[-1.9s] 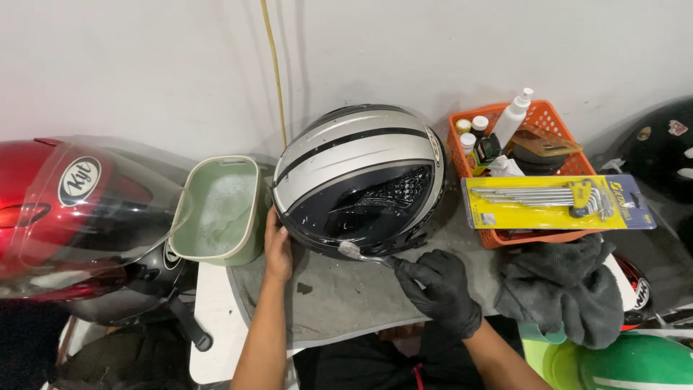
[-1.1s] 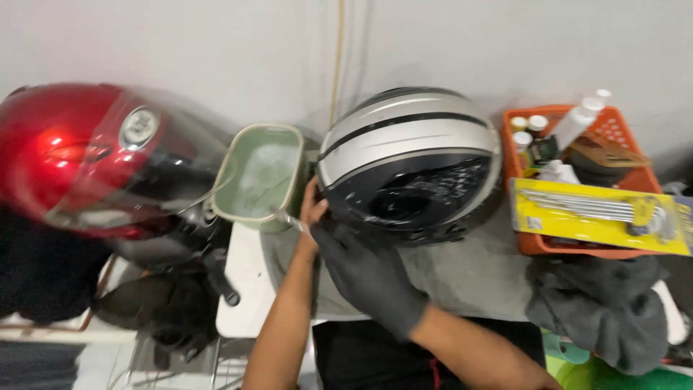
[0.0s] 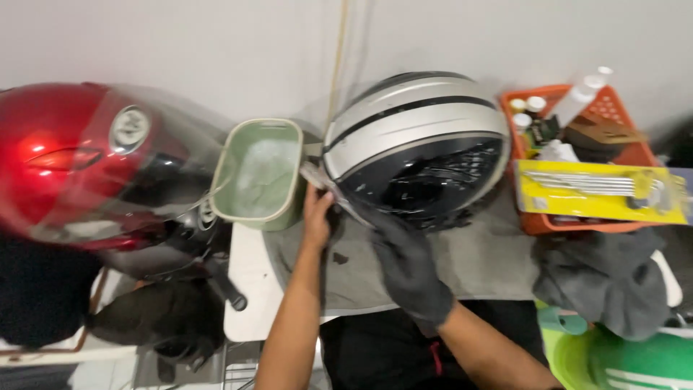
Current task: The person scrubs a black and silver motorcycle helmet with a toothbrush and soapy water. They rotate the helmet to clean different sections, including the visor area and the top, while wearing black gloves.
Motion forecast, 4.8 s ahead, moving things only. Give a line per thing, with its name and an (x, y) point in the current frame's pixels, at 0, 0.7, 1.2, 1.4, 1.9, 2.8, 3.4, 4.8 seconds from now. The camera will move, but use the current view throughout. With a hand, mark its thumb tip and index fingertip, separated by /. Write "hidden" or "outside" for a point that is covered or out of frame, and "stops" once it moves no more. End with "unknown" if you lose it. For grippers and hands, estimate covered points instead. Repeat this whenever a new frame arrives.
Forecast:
clear toothbrush: (334, 193) (447, 221) (438, 219) (473, 208) (464, 219) (468, 226) (455, 221) (505, 183)
black and silver helmet: (416, 153) (401, 155) stops
right hand: (373, 238)/(358, 209) (463, 243)/(473, 236) (457, 242)/(463, 237) (487, 235)/(495, 226) (476, 245)/(482, 236) (466, 241)/(468, 230) (478, 232)/(482, 226) (521, 202)/(521, 196)

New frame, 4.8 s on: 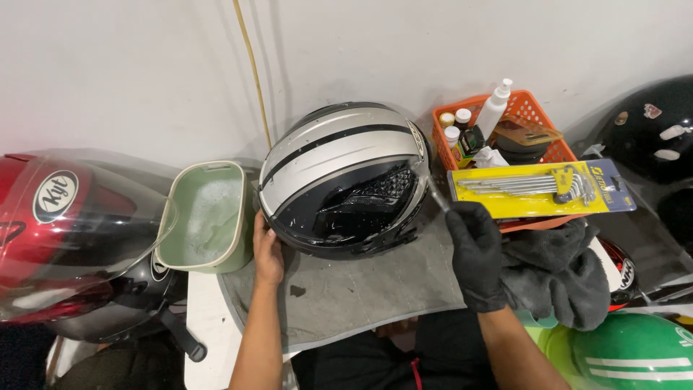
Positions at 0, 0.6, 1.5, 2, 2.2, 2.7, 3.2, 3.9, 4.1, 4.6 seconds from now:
clear toothbrush: (436, 195) (375, 219) (343, 223) (344, 253) (381, 242) (401, 237) (415, 243) (417, 243) (413, 244) (396, 252)
right hand: (453, 212)/(452, 206) (400, 236)/(402, 229) (373, 246)/(363, 232) (375, 268)/(371, 269) (403, 254)/(403, 252) (410, 252)/(401, 260) (431, 246)/(427, 253) (439, 243)/(439, 239) (437, 245)/(438, 240) (420, 256)/(421, 250)

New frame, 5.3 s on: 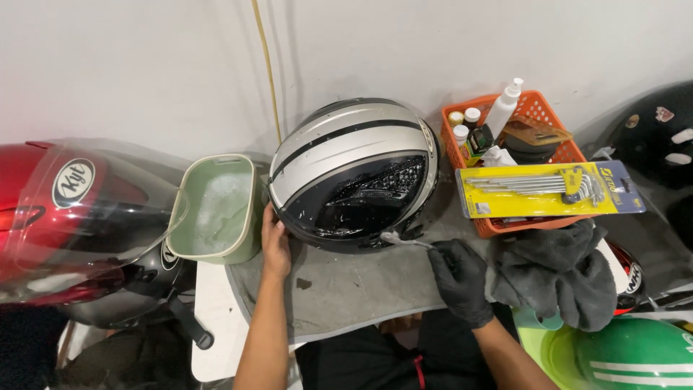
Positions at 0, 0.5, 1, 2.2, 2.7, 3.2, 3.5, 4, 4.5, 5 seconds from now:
clear toothbrush: (412, 243) (391, 252) (400, 252) (380, 250) (365, 253) (345, 262) (348, 258) (350, 266) (410, 286) (354, 267)
right hand: (433, 245)/(432, 245) (416, 251)/(421, 250) (421, 252)/(424, 250) (401, 257)/(400, 250) (388, 259)/(386, 254) (368, 269)/(371, 269) (367, 268)/(373, 266) (366, 275)/(368, 270) (401, 304)/(407, 317) (380, 278)/(379, 269)

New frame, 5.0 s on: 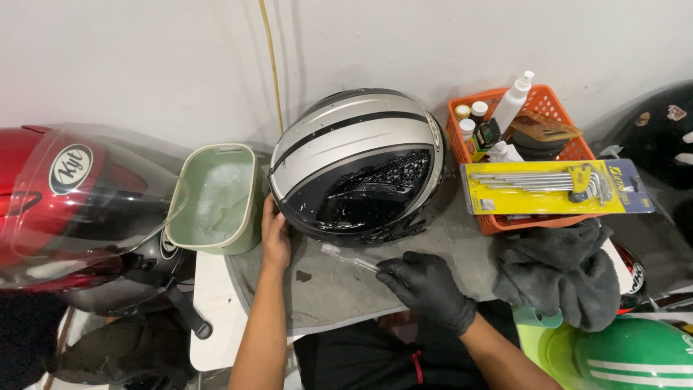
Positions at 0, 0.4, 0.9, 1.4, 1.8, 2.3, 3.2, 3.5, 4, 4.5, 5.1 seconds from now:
clear toothbrush: (355, 260) (344, 260) (348, 252) (353, 244) (341, 244) (378, 228) (403, 242) (427, 232) (422, 241) (426, 239) (415, 246)
right hand: (381, 272)/(381, 262) (364, 275)/(369, 270) (363, 268)/(368, 262) (368, 263)/(372, 259) (359, 264)/(362, 261) (393, 250)/(388, 255) (418, 244)/(414, 256) (445, 231)/(442, 239) (448, 236)/(451, 240) (452, 238)/(455, 240) (439, 241)/(442, 244)

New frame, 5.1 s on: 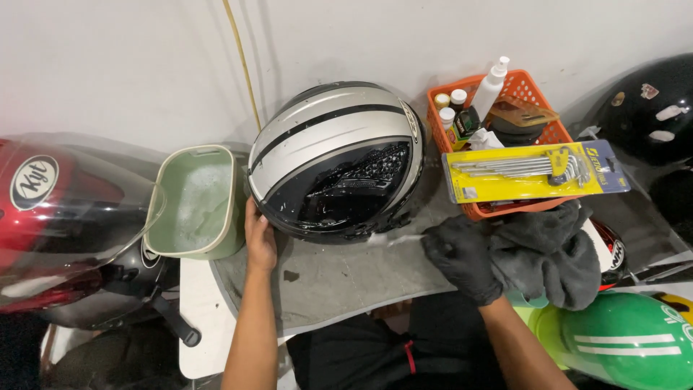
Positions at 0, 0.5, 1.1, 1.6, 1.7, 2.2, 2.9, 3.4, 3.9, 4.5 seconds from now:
clear toothbrush: (400, 239) (380, 243) (363, 246) (381, 243) (377, 244) (391, 241) (371, 244) (365, 241) (391, 215) (342, 245)
right hand: (424, 233)/(427, 236) (402, 245)/(404, 242) (393, 246)/(389, 242) (404, 242)/(406, 237) (405, 243)/(402, 237) (414, 240)/(415, 236) (395, 239)/(395, 238) (391, 239)/(391, 236) (416, 228)/(411, 226) (364, 268)/(351, 266)

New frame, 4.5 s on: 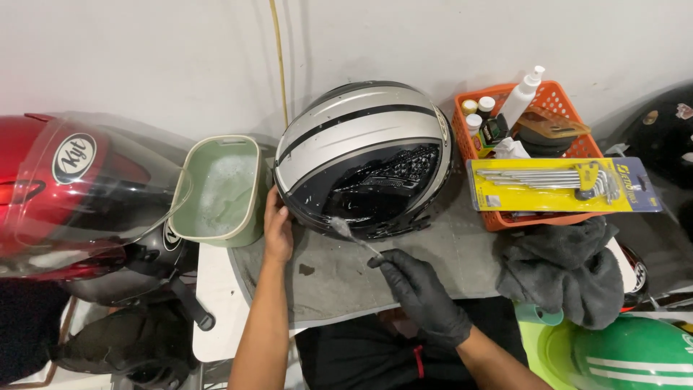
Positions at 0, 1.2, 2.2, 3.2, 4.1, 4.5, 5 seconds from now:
clear toothbrush: (363, 243) (409, 212) (373, 249) (373, 252) (396, 237) (369, 264) (367, 245)
black and silver helmet: (363, 161) (375, 168) stops
left hand: (285, 208)/(283, 182) (276, 211)/(283, 198) (294, 207)/(298, 192) stops
right hand: (384, 267)/(370, 264) (425, 244)/(406, 252) (399, 269)/(390, 290) (405, 273)/(397, 282) (417, 258)/(432, 288) (393, 275)/(408, 311) (385, 262)/(400, 292)

